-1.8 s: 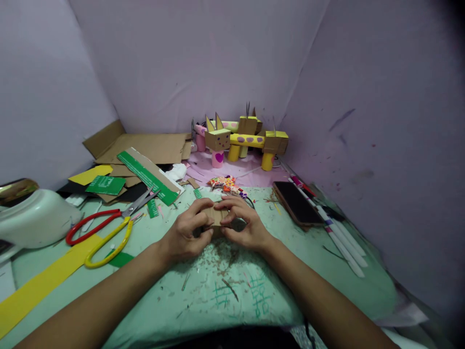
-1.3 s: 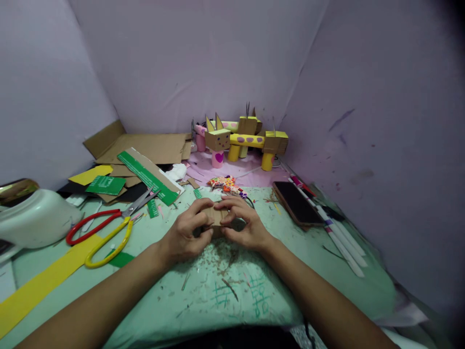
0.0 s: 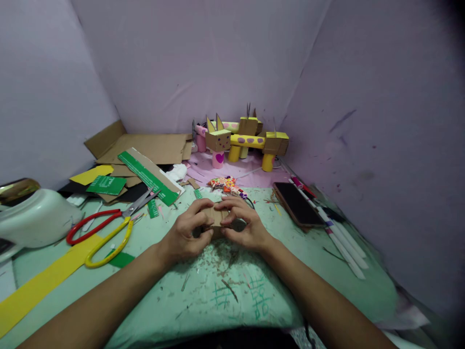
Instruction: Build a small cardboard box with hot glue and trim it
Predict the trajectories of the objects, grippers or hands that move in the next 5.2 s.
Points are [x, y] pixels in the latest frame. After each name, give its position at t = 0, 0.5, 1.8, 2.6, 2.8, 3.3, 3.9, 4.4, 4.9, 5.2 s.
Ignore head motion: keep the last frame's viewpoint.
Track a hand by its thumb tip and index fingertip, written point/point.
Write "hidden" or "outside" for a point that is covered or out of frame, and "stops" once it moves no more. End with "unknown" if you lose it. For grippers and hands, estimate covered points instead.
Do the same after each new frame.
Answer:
left hand: [209, 228]/[210, 232] [209, 229]/[211, 232] [208, 229]/[211, 230] [211, 232]/[209, 215] [211, 221]/[208, 207] [208, 221]/[210, 197] [203, 209]/[211, 204] [202, 203]/[217, 206] [205, 214]/[206, 196] [213, 221]/[206, 196]
right hand: [221, 229]/[226, 230] [221, 228]/[225, 229] [232, 227]/[229, 217] [225, 228]/[222, 224] [215, 234]/[217, 209] [219, 240]/[223, 206] [240, 228]/[227, 188] [224, 248]/[224, 188] [233, 219]/[226, 200] [226, 225]/[222, 204]

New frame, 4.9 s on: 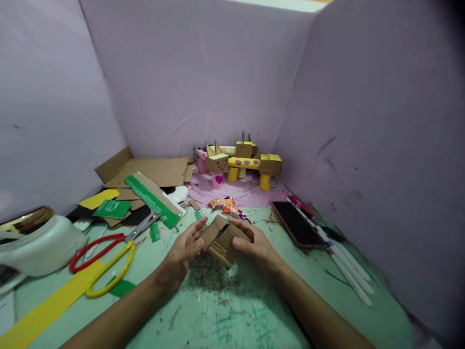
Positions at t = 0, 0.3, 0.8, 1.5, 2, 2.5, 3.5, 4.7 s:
small brown cardboard box: [224, 241] [218, 240] [212, 237] [221, 247] [216, 248] [217, 253] [219, 252] [211, 245]
left hand: [206, 238]/[207, 219] [213, 245]/[207, 219] [201, 224]/[211, 225] [210, 242]/[210, 229] [212, 249]/[213, 234] [216, 256]/[219, 239] [216, 256]/[222, 243] [209, 238]/[210, 232]
right hand: [232, 242]/[225, 223] [226, 249]/[222, 226] [235, 237]/[226, 214] [219, 257]/[219, 224] [219, 256]/[222, 222] [227, 243]/[226, 247] [228, 239]/[227, 248] [282, 220]/[298, 209]

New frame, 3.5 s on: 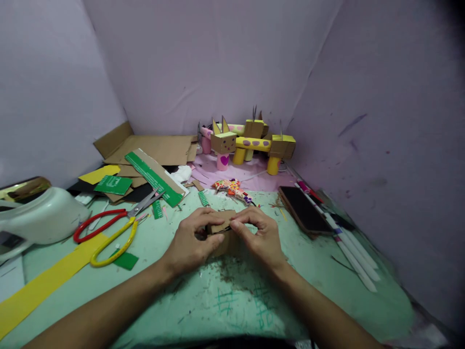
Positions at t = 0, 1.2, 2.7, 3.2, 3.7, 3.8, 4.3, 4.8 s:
small brown cardboard box: [223, 233] [215, 225] hidden hidden hidden [209, 217] [210, 215] [209, 213]
floral-patterned hot glue gun: [230, 187] [230, 187] [230, 187] [230, 187] [230, 187] [230, 187] [229, 187] [257, 181]
left hand: [220, 236]/[226, 224] [213, 218]/[214, 212] unknown
right hand: [233, 220]/[232, 229] [289, 205]/[307, 194] [353, 183]/[354, 186] [359, 185]/[355, 187] [358, 221]/[352, 227] [323, 214]/[318, 217] [231, 196]/[236, 195] [251, 196]/[250, 199]

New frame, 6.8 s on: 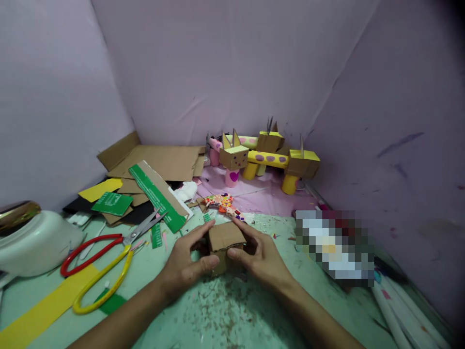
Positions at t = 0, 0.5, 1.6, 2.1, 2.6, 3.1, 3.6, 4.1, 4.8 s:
small brown cardboard box: [226, 246] [225, 244] [203, 235] [212, 242] [211, 234] [226, 248] [226, 248] [226, 248] [214, 234]
floral-patterned hot glue gun: [222, 204] [222, 204] [220, 192] [275, 214] [292, 217] [263, 211] [256, 226] [292, 212] [276, 254]
small cardboard scrap strip: hidden hidden hidden [235, 198] [263, 195] [235, 202] [204, 213] [195, 202] [195, 202]
left hand: [219, 256]/[213, 221] [218, 252]/[212, 220] [192, 232]/[191, 217] [207, 236]/[204, 222] [205, 233]/[198, 218] [201, 241]/[200, 216] [188, 201]/[188, 215] [163, 299]/[161, 301] [217, 246]/[208, 211]
right hand: [227, 251]/[225, 217] [228, 253]/[225, 221] [220, 211]/[223, 205] [272, 233]/[266, 233] [271, 237]/[270, 227] [265, 226]/[260, 232] [262, 243]/[265, 252] [289, 229]/[274, 224] [275, 277]/[271, 282]

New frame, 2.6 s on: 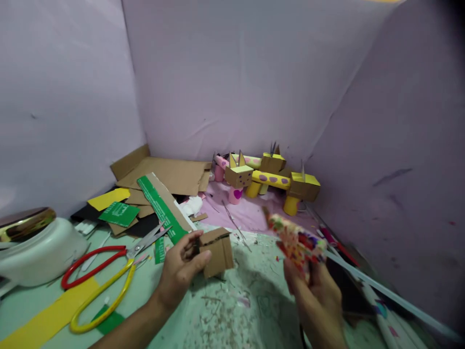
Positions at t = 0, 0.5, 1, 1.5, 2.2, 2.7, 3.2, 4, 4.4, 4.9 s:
small brown cardboard box: [216, 252] [230, 267] [230, 267] [230, 267] [219, 252] stops
floral-patterned hot glue gun: [296, 239] [269, 233] [263, 247] [297, 236] [283, 278] [263, 281] stops
small cardboard scrap strip: [266, 214] [238, 219] [208, 229] [199, 217] stops
left hand: [211, 250]/[203, 234] [208, 259]/[207, 232] [200, 219]/[199, 231] [168, 319]/[165, 322] [222, 265]/[213, 227] [232, 267]/[226, 243] [231, 269]/[221, 236] [229, 267]/[222, 238] [235, 268]/[218, 235] [232, 266]/[223, 237]
right hand: [275, 259]/[274, 249] [270, 247]/[265, 253] [269, 265]/[270, 275] [294, 253]/[279, 245] [281, 302]/[276, 308] [261, 301]/[254, 288] [262, 301]/[253, 284] [263, 301]/[252, 287] [261, 300]/[251, 283] [264, 300]/[254, 293]

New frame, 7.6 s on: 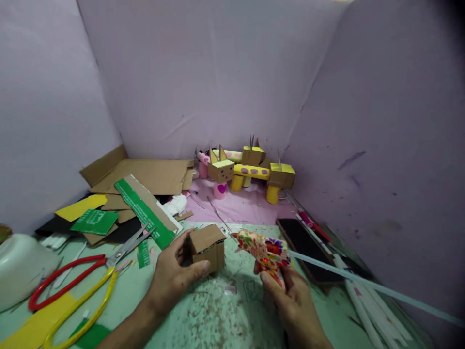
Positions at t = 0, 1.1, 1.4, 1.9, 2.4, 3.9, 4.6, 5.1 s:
small brown cardboard box: [207, 249] [213, 259] [215, 264] [216, 265] [218, 268] [216, 277] stops
floral-patterned hot glue gun: [264, 251] [221, 216] stops
left hand: [209, 259]/[201, 231] [209, 277]/[202, 237] [212, 274]/[204, 239] [211, 280]/[209, 264] [210, 286]/[210, 276] [209, 300]/[206, 292] [209, 301]/[208, 290] [207, 297]/[206, 294]
right hand: [261, 268]/[255, 261] [217, 284]/[218, 243] [216, 273]/[214, 251] [219, 278]/[216, 257] [224, 286]/[220, 272] [229, 296]/[225, 291] stops

